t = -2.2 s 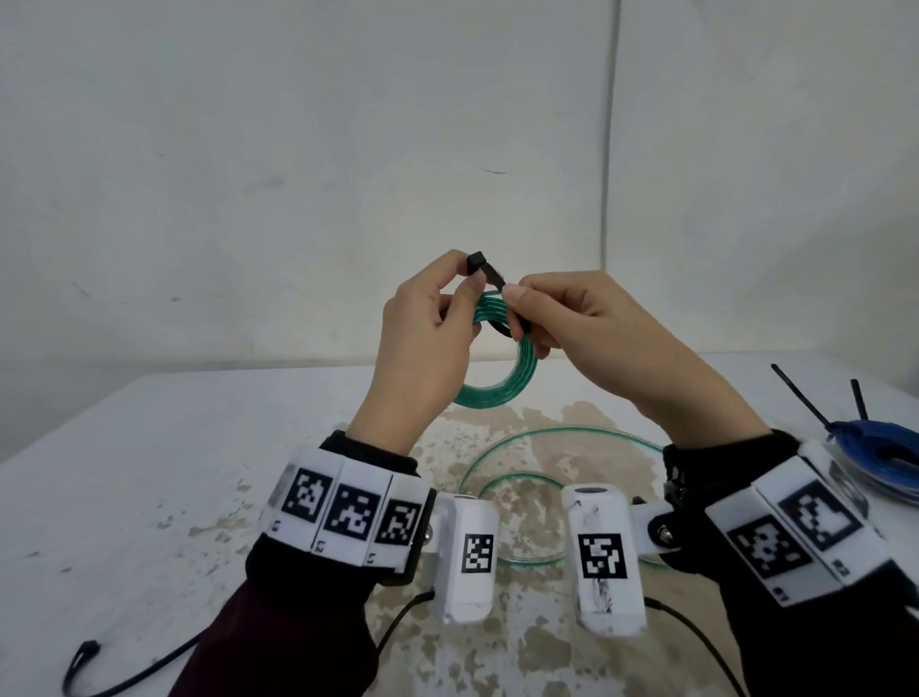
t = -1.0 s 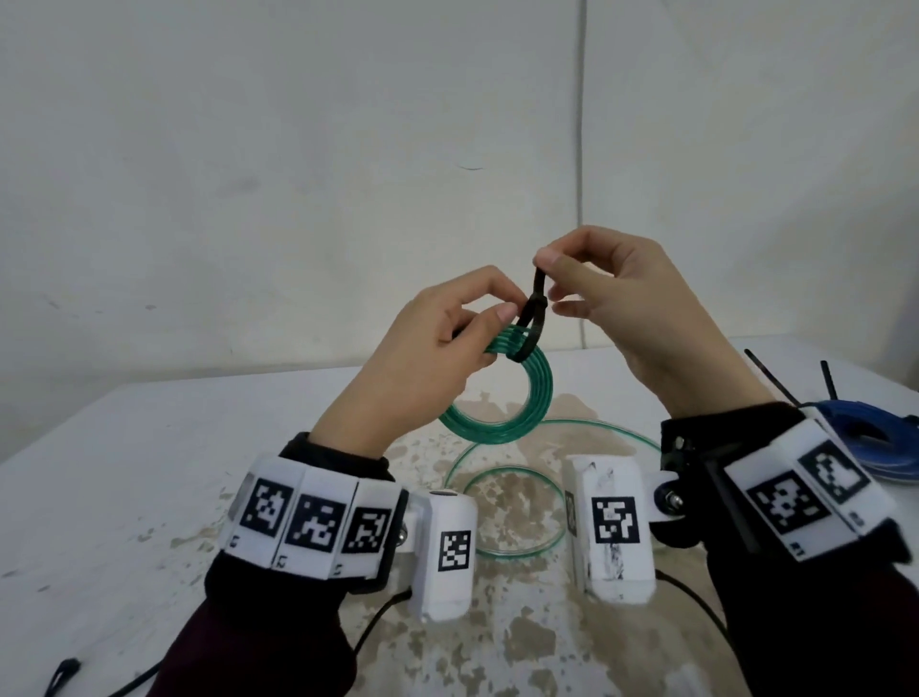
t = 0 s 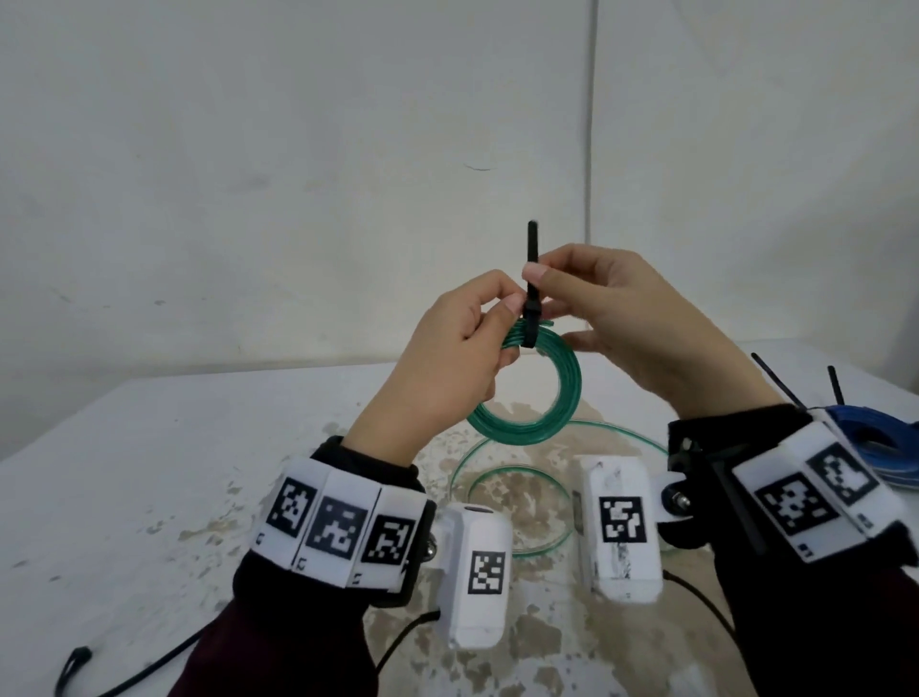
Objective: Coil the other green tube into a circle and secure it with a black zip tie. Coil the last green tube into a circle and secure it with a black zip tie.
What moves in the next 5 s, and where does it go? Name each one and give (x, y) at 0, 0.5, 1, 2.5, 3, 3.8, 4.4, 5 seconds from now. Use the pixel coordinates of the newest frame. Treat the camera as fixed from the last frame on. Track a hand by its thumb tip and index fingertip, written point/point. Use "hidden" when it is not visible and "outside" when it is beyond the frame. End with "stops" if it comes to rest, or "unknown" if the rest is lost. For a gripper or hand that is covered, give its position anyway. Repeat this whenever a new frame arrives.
green tube coil: (523, 382) (534, 372) (522, 384) (527, 371) (640, 411) outside outside outside
black zip tie: (533, 287) (536, 263) (533, 268) (537, 277) (634, 337) outside stops
green tube: (546, 474) (546, 474) (546, 474) (546, 474) (546, 474) (546, 474) (564, 473) (534, 443)
left hand: (515, 295)/(522, 327) (523, 298)/(543, 313) (533, 308)/(527, 334) (517, 301)/(550, 312) (622, 346)/(653, 345) (658, 448)/(677, 451) (596, 378)/(618, 388) (590, 390)/(593, 365)
right hand: (519, 270)/(522, 288) (523, 268)/(542, 285) (518, 273)/(543, 286) (533, 271)/(535, 285) (661, 355)/(643, 368) outside (633, 549)/(628, 530) (573, 393)/(572, 408)

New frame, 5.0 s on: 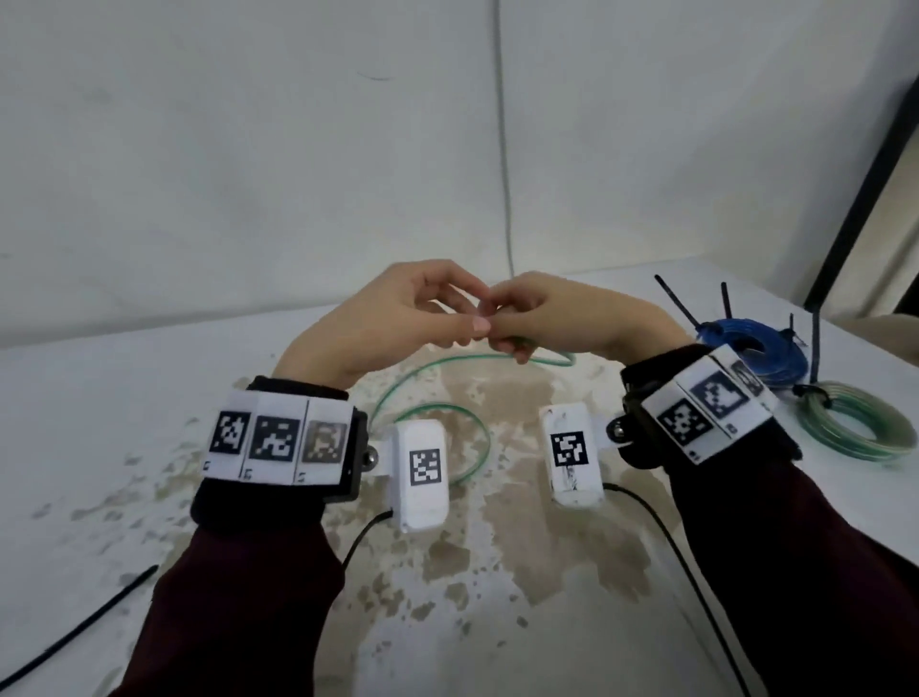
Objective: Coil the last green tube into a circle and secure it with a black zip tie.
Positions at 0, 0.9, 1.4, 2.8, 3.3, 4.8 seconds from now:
green tube: (459, 377) (442, 267) (429, 232) (423, 273) (450, 282) (416, 246)
left hand: (486, 327)/(490, 300) (365, 205)/(369, 201) (411, 213)/(408, 214) (381, 217)/(397, 258) (421, 212)/(428, 265) (374, 187)/(379, 230)
right hand: (474, 329)/(474, 345) (442, 212)/(411, 242) (447, 184)/(417, 196) (419, 208)/(436, 247) (424, 213)/(436, 258) (432, 187)/(429, 235)

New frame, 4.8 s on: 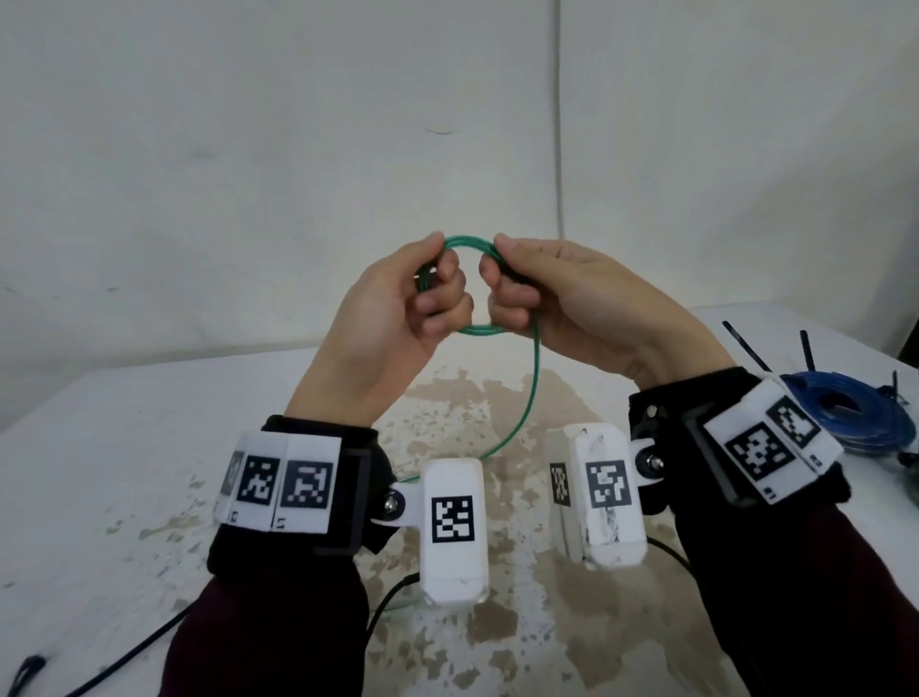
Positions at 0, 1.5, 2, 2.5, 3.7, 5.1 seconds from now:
green tube: (475, 292) (450, 279) (449, 270) (469, 300) (496, 332) (443, 292)
left hand: (439, 238)/(443, 280) (408, 225)/(423, 266) (408, 226)/(421, 262) (453, 250)/(467, 296) (488, 293)/(489, 315) (429, 237)/(444, 275)
right hand: (495, 237)/(491, 284) (474, 264)/(448, 291) (488, 240)/(489, 278) (488, 249)/(481, 304) (487, 272)/(492, 319) (471, 263)/(458, 299)

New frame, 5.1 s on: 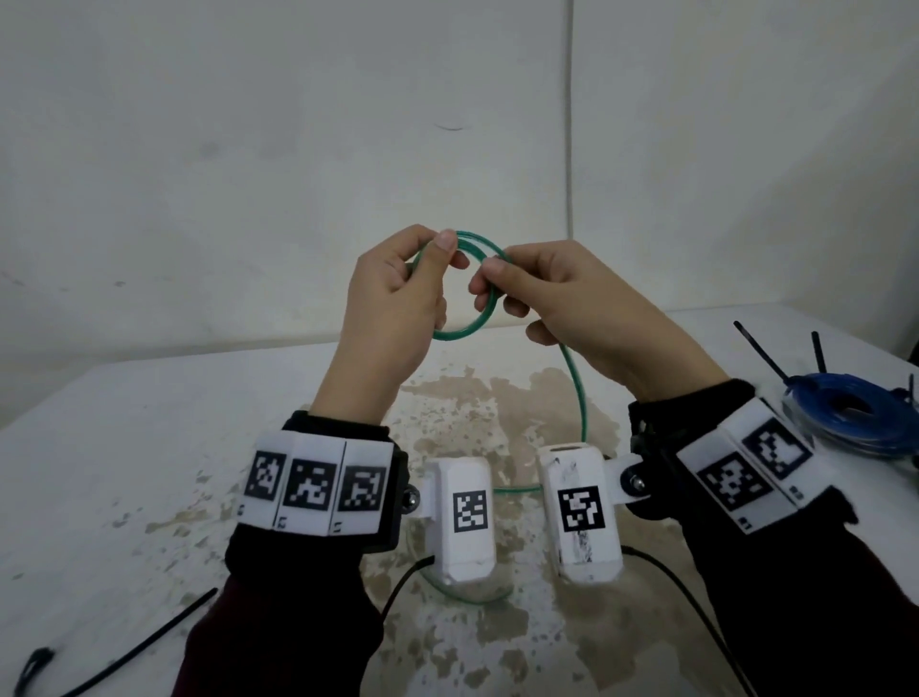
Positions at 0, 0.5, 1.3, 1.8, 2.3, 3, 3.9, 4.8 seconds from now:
green tube: (457, 287) (454, 300) (480, 310) (487, 276) (483, 281) (500, 315) (474, 286) (479, 271)
left hand: (444, 231)/(458, 270) (436, 246)/(445, 291) (468, 257)/(462, 306) (457, 233)/(473, 270) (445, 219)/(469, 264) (482, 254)/(497, 303) (449, 230)/(462, 280) (443, 211)/(470, 258)
right hand: (486, 259)/(472, 295) (476, 271)/(472, 310) (479, 246)/(500, 302) (514, 221)/(500, 273) (506, 227)/(496, 275) (499, 243)/(504, 291) (497, 233)/(480, 287) (513, 227)/(496, 273)

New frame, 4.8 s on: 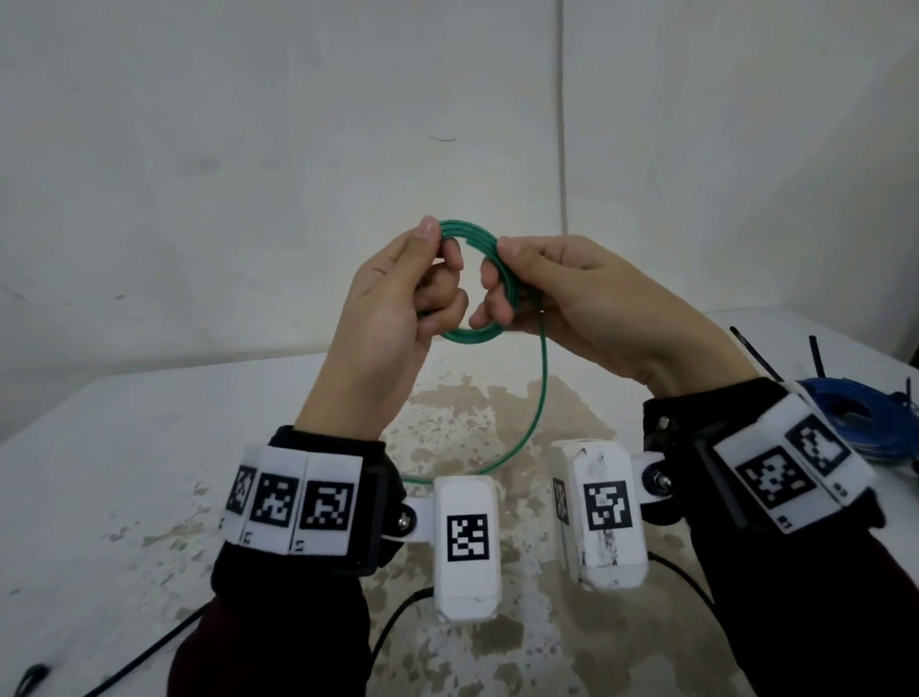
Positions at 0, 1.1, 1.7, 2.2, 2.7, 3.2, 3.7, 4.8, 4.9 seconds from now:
green tube: (467, 283) (465, 296) (470, 310) (466, 303) (488, 337) (481, 293) (449, 269) (452, 259) (447, 251)
left hand: (430, 225)/(457, 271) (441, 241)/(446, 293) (448, 247)/(448, 294) (434, 243)/(439, 290) (475, 278)/(466, 329) (452, 248)/(458, 293) (405, 219)/(423, 262) (402, 207)/(435, 253) (394, 209)/(432, 248)
right hand: (500, 239)/(483, 285) (488, 242)/(480, 288) (480, 242)/(475, 294) (487, 248)/(457, 294) (486, 262)/(491, 317) (504, 229)/(497, 274) (497, 247)/(452, 270) (503, 237)/(460, 260) (501, 234)/(467, 257)

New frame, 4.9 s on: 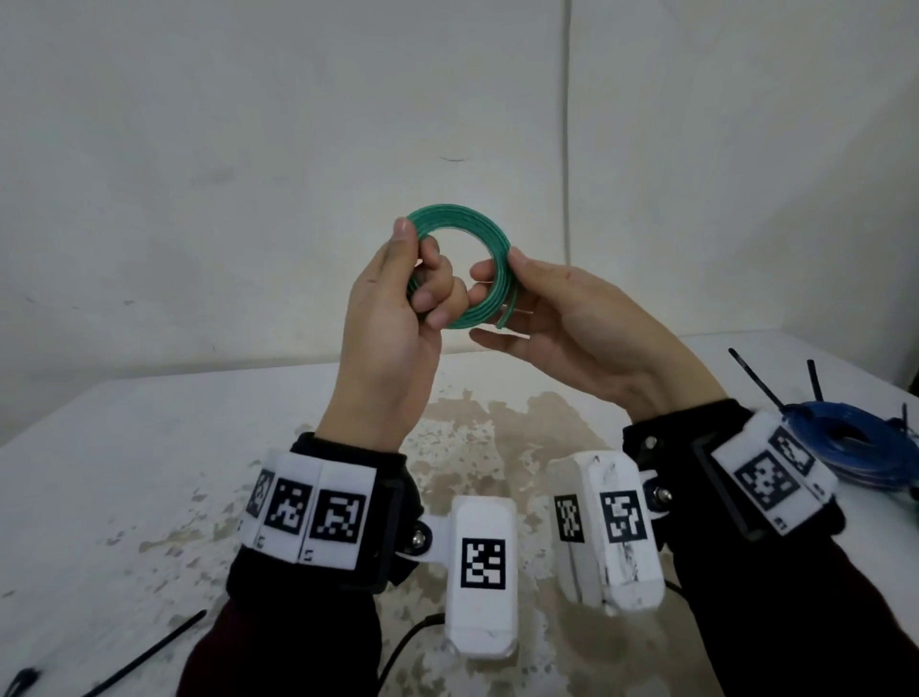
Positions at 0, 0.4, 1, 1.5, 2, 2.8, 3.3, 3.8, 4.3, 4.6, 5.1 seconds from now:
green tube: (454, 267) (468, 254) (472, 312) (308, 492) (205, 563) (423, 381) (465, 356) (459, 345) (464, 341) (439, 335) (444, 332)
black zip tie: (118, 675) (118, 675) (118, 675) (118, 675) (99, 677) (367, 283) (456, 312) (460, 322) (467, 313) (433, 304) (448, 288)
left hand: (403, 225)/(440, 263) (430, 224)/(455, 265) (453, 248)/(449, 306) (184, 538)/(185, 543) (90, 688)/(102, 661) (372, 278)/(351, 251) (433, 276)/(461, 280) (435, 265)/(446, 279) (442, 270)/(472, 266) (414, 260)/(441, 255) (413, 260)/(441, 239)
right hand: (506, 252)/(473, 273) (523, 234)/(517, 277) (506, 257)/(486, 309) (333, 415)/(329, 470) (233, 474)/(230, 539) (419, 294)/(446, 355) (462, 289)/(487, 348) (456, 274)/(479, 336) (456, 273)/(465, 332) (444, 304)/(429, 266) (453, 259)/(465, 315)

